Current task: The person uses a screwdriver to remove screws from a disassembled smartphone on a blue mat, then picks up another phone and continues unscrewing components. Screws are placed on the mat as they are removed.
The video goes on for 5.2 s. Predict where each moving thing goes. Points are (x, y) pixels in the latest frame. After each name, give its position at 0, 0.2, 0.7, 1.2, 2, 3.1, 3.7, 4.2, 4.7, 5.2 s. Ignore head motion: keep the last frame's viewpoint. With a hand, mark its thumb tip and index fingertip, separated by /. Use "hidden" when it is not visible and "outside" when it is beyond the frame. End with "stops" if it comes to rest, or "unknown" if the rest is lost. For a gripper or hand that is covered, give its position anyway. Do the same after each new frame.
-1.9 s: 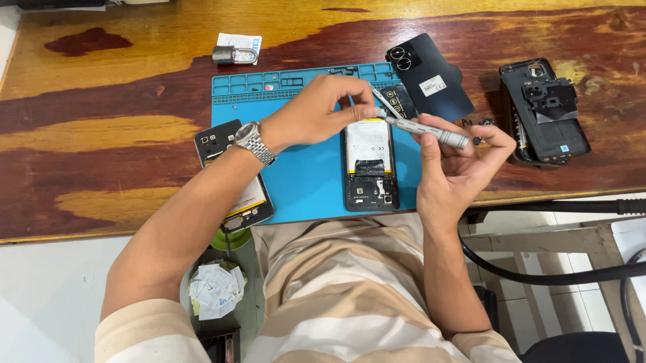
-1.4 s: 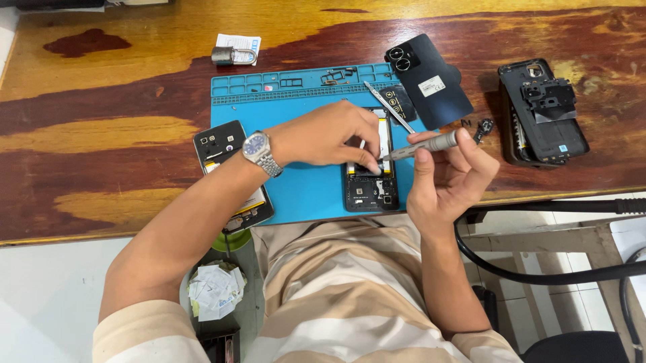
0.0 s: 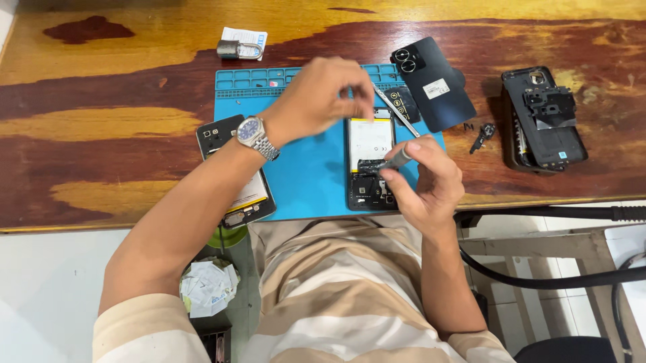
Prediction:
silver precision screwdriver: (396, 161) (396, 161) (389, 156) (387, 161) (386, 164) (409, 156) (438, 139) (440, 140) (447, 144) (457, 144)
left hand: (378, 116)/(366, 109) (360, 75)/(350, 77) (341, 102)/(341, 98) (345, 104)/(340, 99) (371, 107)/(363, 105) (383, 111)/(368, 127) (384, 118)/(369, 134) (385, 118)/(370, 134) (391, 144)/(382, 148) (396, 124)/(377, 142)
right hand: (381, 172)/(410, 146) (390, 169)/(411, 143) (380, 169)/(401, 137) (377, 171)/(398, 141) (381, 174)/(399, 149) (398, 160)/(445, 151) (438, 142)/(479, 154) (441, 142)/(482, 153) (449, 144)/(493, 144) (460, 143)/(503, 146)

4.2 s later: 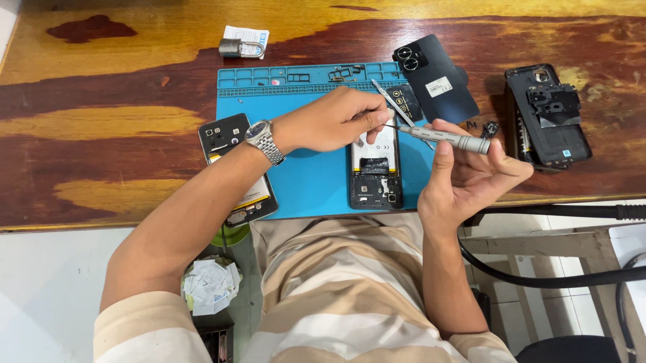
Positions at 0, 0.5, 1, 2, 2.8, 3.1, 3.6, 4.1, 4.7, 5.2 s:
silver precision screwdriver: (442, 138) (450, 142) (460, 142) (447, 146) (448, 146) (444, 144) (456, 147) (449, 164) (430, 169) (428, 170)
left hand: (388, 116)/(372, 133) (393, 142)/(384, 147) (399, 122)/(379, 141) (400, 106)/(382, 132) (396, 108)/(379, 132) (397, 112)/(385, 124) (396, 173)/(393, 153) (378, 213)/(398, 190) (378, 212)/(397, 196) (381, 211)/(401, 196)
right hand: (444, 140)/(485, 151) (452, 142)/(496, 142) (463, 141)/(507, 144) (446, 147)/(492, 165) (447, 144)/(489, 162) (443, 145)/(486, 160) (459, 146)/(503, 147) (452, 166)/(497, 144) (435, 169)/(462, 146) (433, 173)/(455, 152)

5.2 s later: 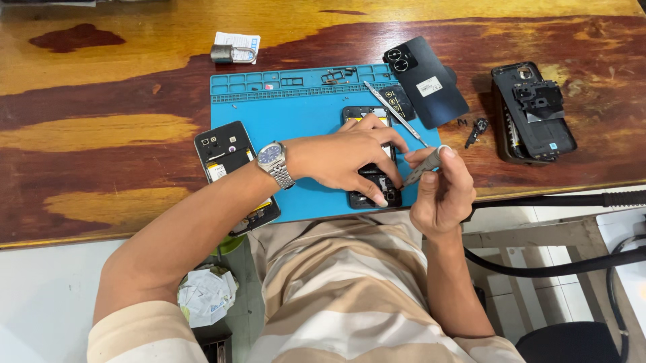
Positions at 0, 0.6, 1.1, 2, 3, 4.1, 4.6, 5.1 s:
silver precision screwdriver: (423, 167) (424, 171) (418, 170) (424, 166) (446, 161) (447, 155) (382, 175) (413, 191)
thin metal pry tool: (395, 113) (395, 113) (395, 113) (395, 113) (395, 113) (395, 113) (395, 113) (363, 124)
small black card with gold icons: (397, 103) (397, 103) (397, 103) (397, 103) (397, 103) (397, 103) (397, 103) (357, 111)
left hand: (378, 210)/(397, 195) (358, 97)/(361, 92) (334, 101)/(338, 94) (343, 103)/(337, 100) (343, 104)/(345, 101) (344, 95)/(335, 96) (342, 78)/(338, 80) (348, 102)/(346, 94)
right hand: (427, 171)/(448, 149) (425, 175)/(448, 157) (401, 177)/(434, 154) (408, 174)/(446, 152) (437, 161)/(485, 137) (448, 160)/(483, 136) (343, 192)/(398, 127) (392, 216)/(386, 142)

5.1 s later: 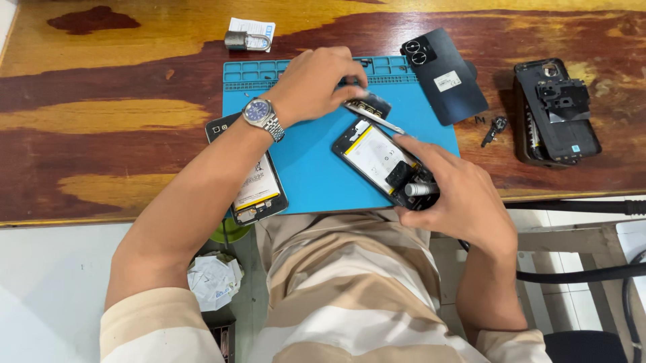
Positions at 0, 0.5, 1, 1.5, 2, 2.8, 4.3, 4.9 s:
silver precision screwdriver: (424, 190) (445, 180) (457, 177) (453, 175) (436, 169) (427, 171) (449, 110) (423, 115)
opened black smartphone with white battery and black tape: (384, 164) (404, 158) (411, 164) (414, 161) (398, 160) (387, 155) (363, 149) (363, 149)
thin metal pry tool: (376, 118) (375, 116) (380, 130) (354, 85) (347, 82) stops
small black card with gold icons: (370, 105) (368, 103) (361, 121) (361, 119) (345, 119) (314, 81) (268, 84) (268, 84)
left hand: (362, 95)/(360, 86) (344, 100)/(333, 90) (329, 122)/(332, 99) (314, 77)/(314, 74) (331, 125)/(327, 94) (321, 67)/(312, 54) (371, 102)/(358, 93) (376, 80)/(364, 96)
right hand: (400, 213)/(399, 137) (431, 200)/(426, 139) (446, 199)/(430, 143) (444, 198)/(423, 147) (430, 197)/(407, 154) (421, 193)/(403, 162) (461, 118)/(467, 106) (435, 127)/(442, 112)

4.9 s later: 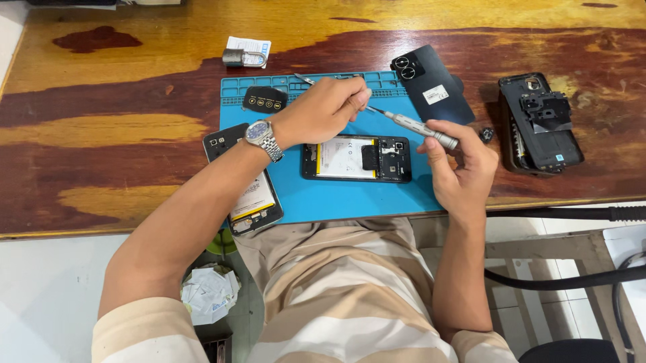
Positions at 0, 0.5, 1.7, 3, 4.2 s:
silver precision screwdriver: (414, 126) (411, 127) (416, 133) (416, 163) (416, 159)
left hand: (369, 93)/(357, 108) (372, 96)/(360, 111) (380, 169)/(374, 162) (346, 84)/(345, 81) (340, 95)/(341, 91)
right hand: (426, 137)/(432, 124) (424, 137)/(428, 124) (418, 131)/(441, 105) (411, 173)/(433, 145) (408, 170)/(431, 141)

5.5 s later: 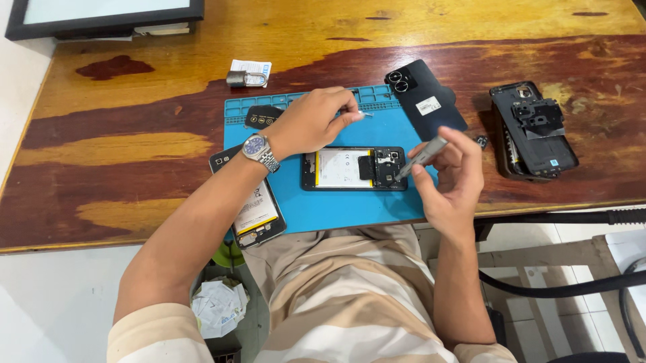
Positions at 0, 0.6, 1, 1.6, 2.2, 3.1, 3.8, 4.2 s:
silver precision screwdriver: (421, 158) (420, 146) (418, 146) (406, 148) (406, 147) (418, 156) (408, 151) (431, 139)
left hand: (359, 117)/(349, 114) (374, 139)/(366, 129) (372, 122)/(358, 122) (369, 103)/(352, 125) (370, 105)/(353, 126) (376, 163)/(361, 150) (382, 174)/(383, 160) (378, 172)/(390, 144)
right hand: (414, 165)/(442, 130) (429, 149)/(458, 148) (433, 147)/(457, 152) (419, 154)/(440, 155) (420, 152)/(441, 155) (424, 157)/(441, 149) (406, 158)/(413, 136) (428, 142)/(441, 124)

